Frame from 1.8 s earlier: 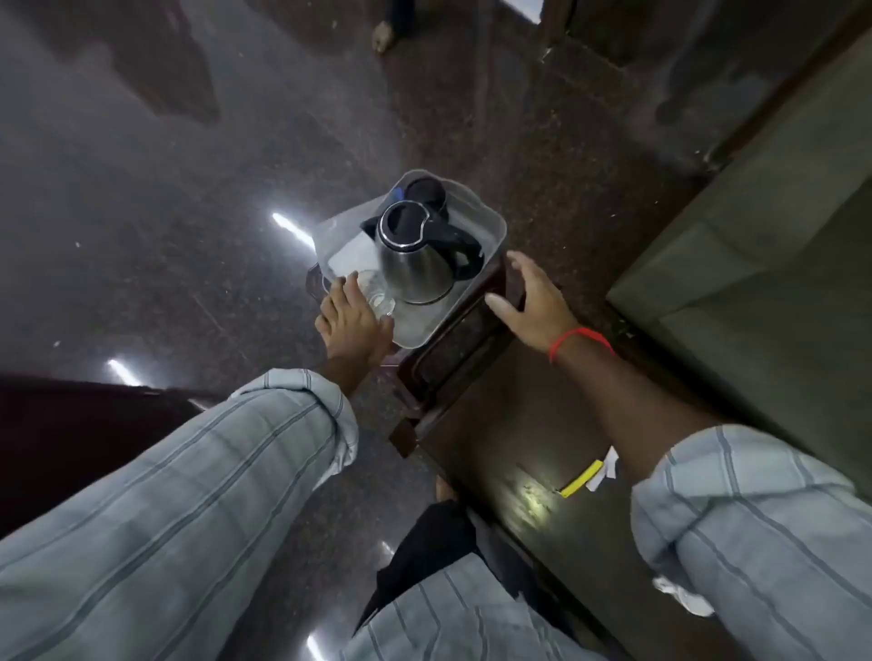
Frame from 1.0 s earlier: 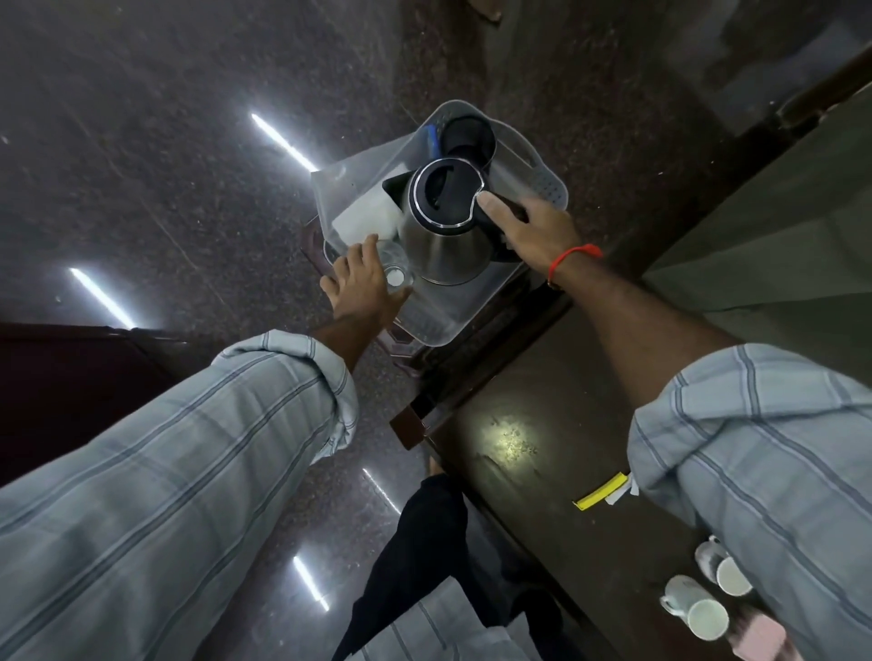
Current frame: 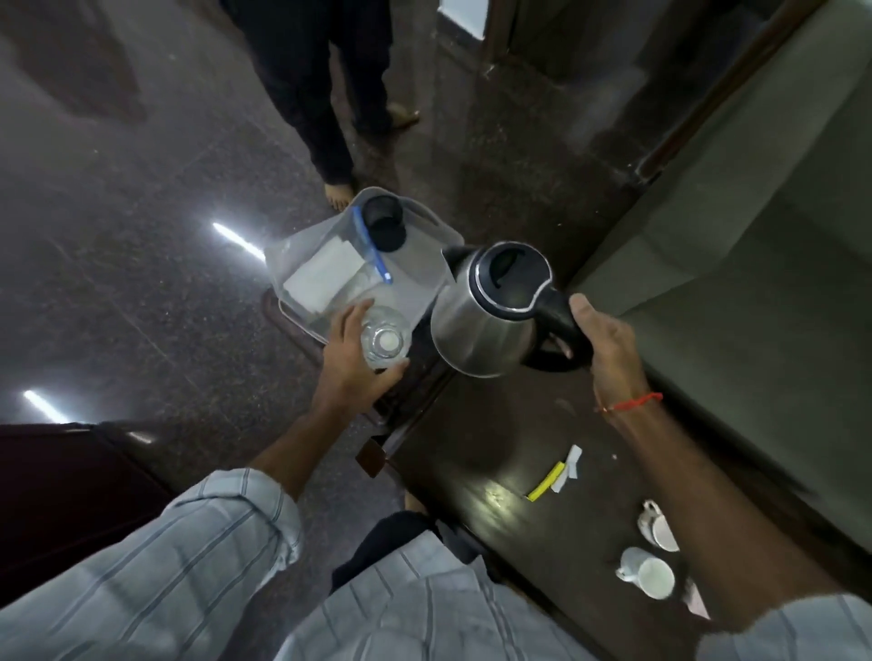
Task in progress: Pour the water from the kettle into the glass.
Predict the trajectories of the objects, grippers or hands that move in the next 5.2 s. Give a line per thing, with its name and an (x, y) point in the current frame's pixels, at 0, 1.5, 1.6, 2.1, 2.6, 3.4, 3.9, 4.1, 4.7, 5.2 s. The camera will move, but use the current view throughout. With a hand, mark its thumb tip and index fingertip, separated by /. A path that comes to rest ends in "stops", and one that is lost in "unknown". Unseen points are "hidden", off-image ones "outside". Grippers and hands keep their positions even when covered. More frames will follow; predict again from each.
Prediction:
steel electric kettle: (496, 308) outside outside outside outside outside outside outside outside outside
clear drinking glass: (384, 337) (734, 598) (735, 603) (747, 618) (755, 612) (753, 605) (752, 608) (756, 617) stops
left hand: (405, 365)/(370, 301) (732, 651)/(765, 535) (736, 658)/(768, 538) outside/(782, 552) outside/(793, 544) outside/(791, 540) outside/(791, 545) outside/(797, 550) outside/(799, 549) outside/(801, 553)
right hand: (574, 294)/(565, 352) outside outside outside outside outside outside outside outside outside

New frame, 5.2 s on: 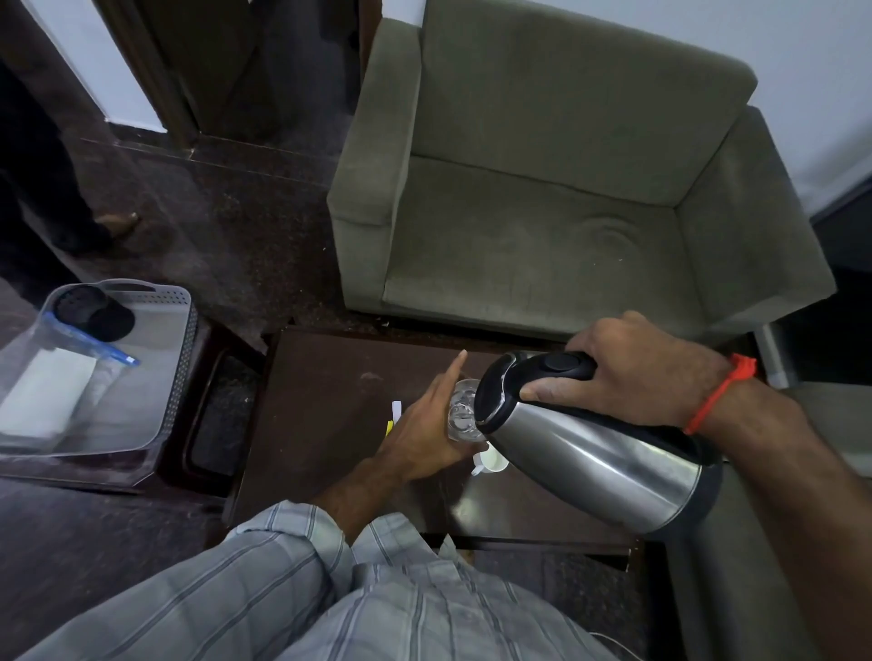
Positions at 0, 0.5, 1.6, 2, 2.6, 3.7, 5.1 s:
steel electric kettle: (591, 443) (597, 444) (599, 422) (602, 422) (601, 418) (608, 425) (572, 418)
clear drinking glass: (465, 410) (463, 410) (464, 401) (463, 397) (462, 395) (463, 400) (454, 384)
left hand: (490, 451)/(461, 349) (489, 449)/(457, 348) (493, 434)/(455, 343) (494, 427)/(454, 338) (495, 428)/(454, 338) (494, 433)/(452, 343) (479, 415)/(445, 326)
right hand: (526, 391)/(591, 389) (531, 390)/(596, 385) (527, 362)/(592, 363) (524, 359)/(589, 361) (519, 355)/(589, 359) (527, 362)/(592, 365) (545, 380)/(601, 381)

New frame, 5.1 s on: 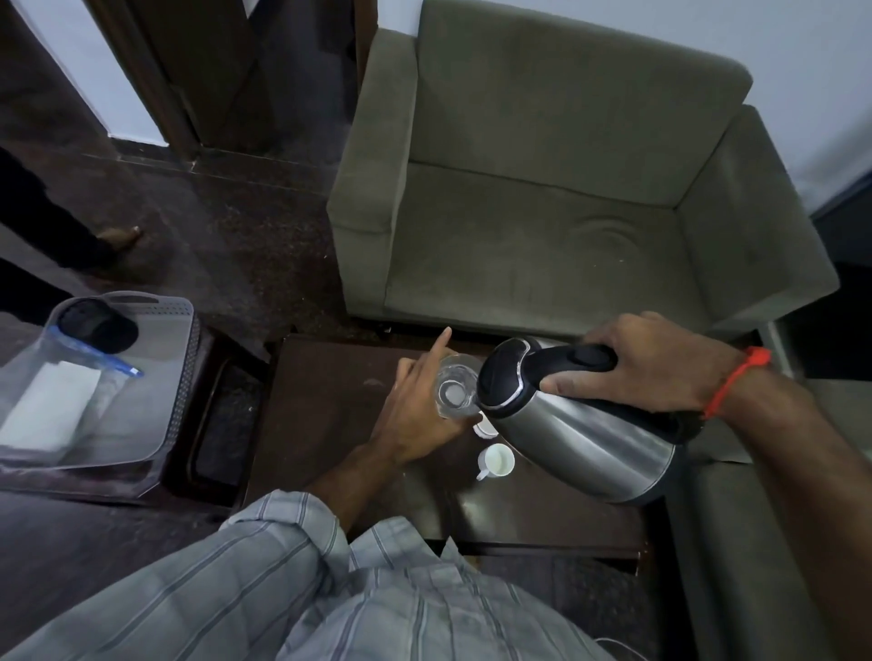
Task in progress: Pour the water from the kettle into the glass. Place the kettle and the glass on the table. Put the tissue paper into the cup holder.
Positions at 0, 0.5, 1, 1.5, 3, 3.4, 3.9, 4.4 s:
steel electric kettle: (575, 420) (536, 427) (496, 415) (441, 384) (431, 368) stops
clear drinking glass: (456, 388) (441, 388) (401, 392) (365, 381) (355, 381) stops
yellow sachet: hidden hidden (389, 459) (389, 459) (389, 459) (389, 459) (396, 440) hidden
white sachets: hidden hidden hidden (402, 437) (402, 437) (402, 437) (402, 425) (461, 448)
left hand: (482, 419)/(446, 330) (454, 421)/(424, 334) (423, 418)/(381, 342) (382, 402)/(352, 344) (355, 403)/(354, 360) (384, 425)/(376, 423) (406, 439)/(388, 437) (452, 458)/(461, 440)
right hand: (547, 382)/(603, 382) (566, 419)/(586, 415) (547, 418)/(550, 428) (464, 402)/(464, 400) (444, 396)/(445, 391) (485, 414)/(484, 414) (512, 446)/(512, 440) (512, 460)/(513, 444)

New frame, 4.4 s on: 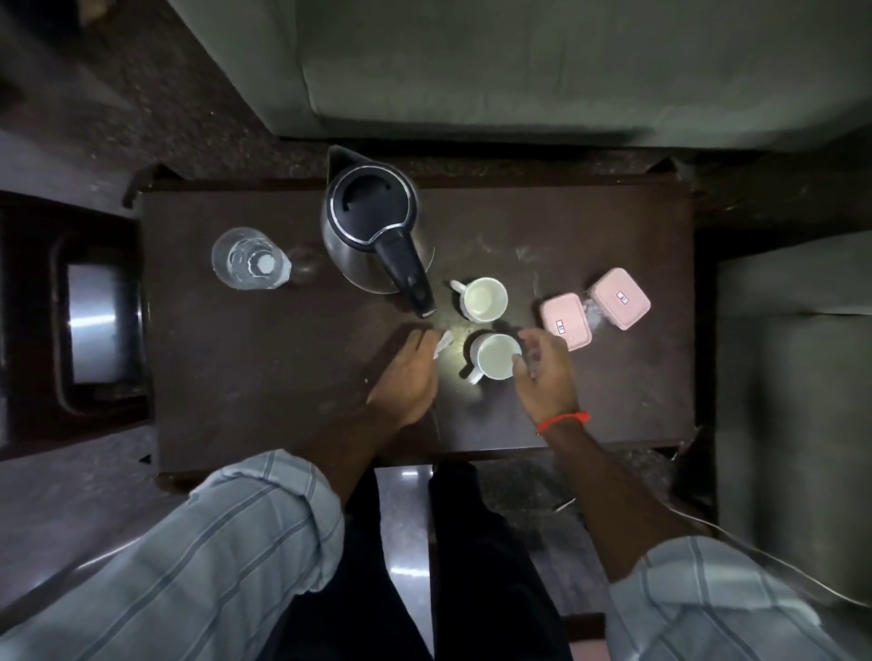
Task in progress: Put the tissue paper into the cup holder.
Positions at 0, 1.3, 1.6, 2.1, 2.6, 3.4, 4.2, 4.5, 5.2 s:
white mug: (495, 356) (495, 356) (495, 356) (495, 356) (496, 357) (511, 381) (504, 394) stops
white mug: (482, 300) (482, 300) (482, 300) (487, 299) (486, 300) (475, 335) stops
yellow sachet: hidden hidden (368, 403) (382, 361) stops
white sachets: (443, 343) hidden (427, 361) stops
left hand: (426, 368)/(439, 337) (446, 341)/(423, 330) (410, 375)/(399, 339) (480, 333)/(484, 299) (489, 327)/(486, 283) (463, 355)/(469, 312) (173, 374)/(183, 372) outside outside
right hand: (518, 362)/(520, 338) (502, 370)/(526, 351) (502, 368)/(527, 353) (498, 377)/(535, 360) (470, 375)/(512, 345) (504, 412)/(528, 371) (272, 374)/(292, 386) (13, 361)/(28, 371) outside

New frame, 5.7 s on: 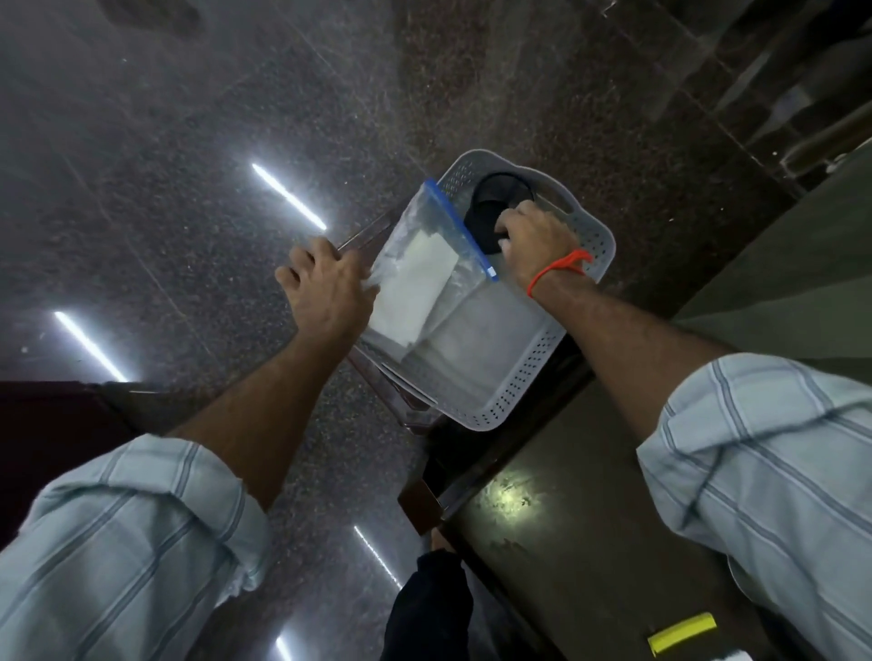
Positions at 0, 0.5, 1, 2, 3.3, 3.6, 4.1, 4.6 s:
clear zip bag with blue seal: (422, 273) (399, 262) (559, 487) outside outside outside outside outside
white tissue paper stack: (413, 288) (394, 285) (545, 504) outside outside outside outside outside
black mesh cup holder: (496, 210) (509, 229) (628, 512) hidden (630, 582) stops
left hand: (377, 286)/(357, 271) (342, 302)/(340, 290) (512, 472)/(501, 446) outside/(733, 641) outside unknown
right hand: (506, 242)/(503, 228) (533, 249)/(529, 243) (637, 550)/(641, 546) outside outside outside outside outside

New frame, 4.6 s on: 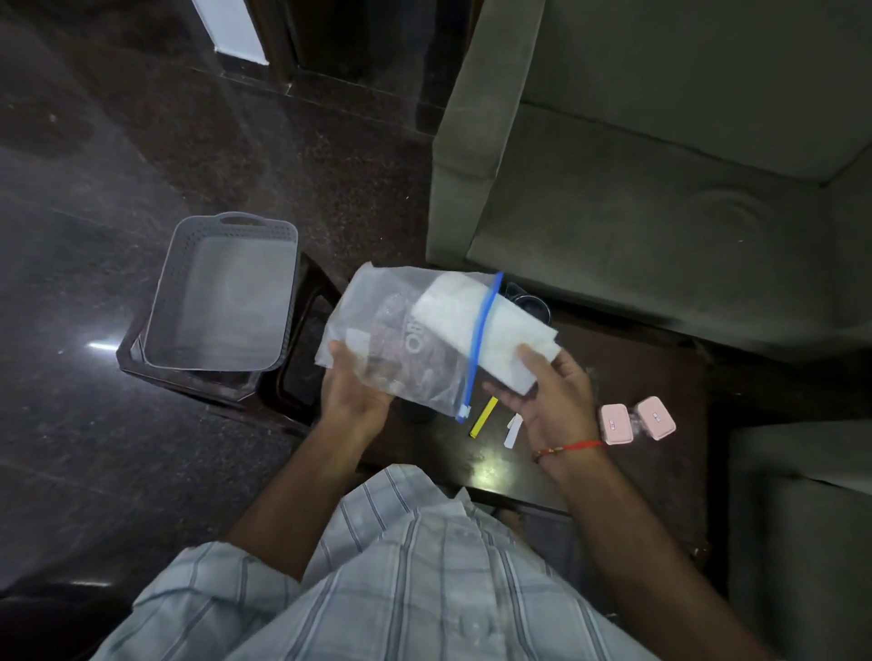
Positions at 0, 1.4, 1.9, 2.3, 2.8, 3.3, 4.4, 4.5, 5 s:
clear zip bag with blue seal: (409, 338) (357, 413) stops
white tissue paper stack: (485, 328) (502, 392) (504, 392) (489, 392) (502, 369) (552, 371) (638, 383) (647, 372) (684, 352)
black mesh cup holder: (423, 403) (423, 403) (423, 403) (437, 381) (459, 364) (510, 403) (617, 403) (627, 403) (662, 368)
left hand: (339, 340)/(369, 338) (397, 425)/(397, 410) (421, 429)/(406, 379) (443, 409)/(432, 363) (471, 393)/(457, 331) (528, 430)/(508, 361) (647, 426)/(621, 362) (649, 429)/(629, 361) (635, 401)/(614, 346)
right hand: (514, 353)/(515, 340) (523, 403)/(525, 391) (547, 391)/(524, 389) (533, 393)/(514, 387) (554, 365)/(532, 364) (610, 341)/(592, 360) (624, 444)/(666, 364) (633, 442)/(680, 365) (649, 384)/(696, 340)

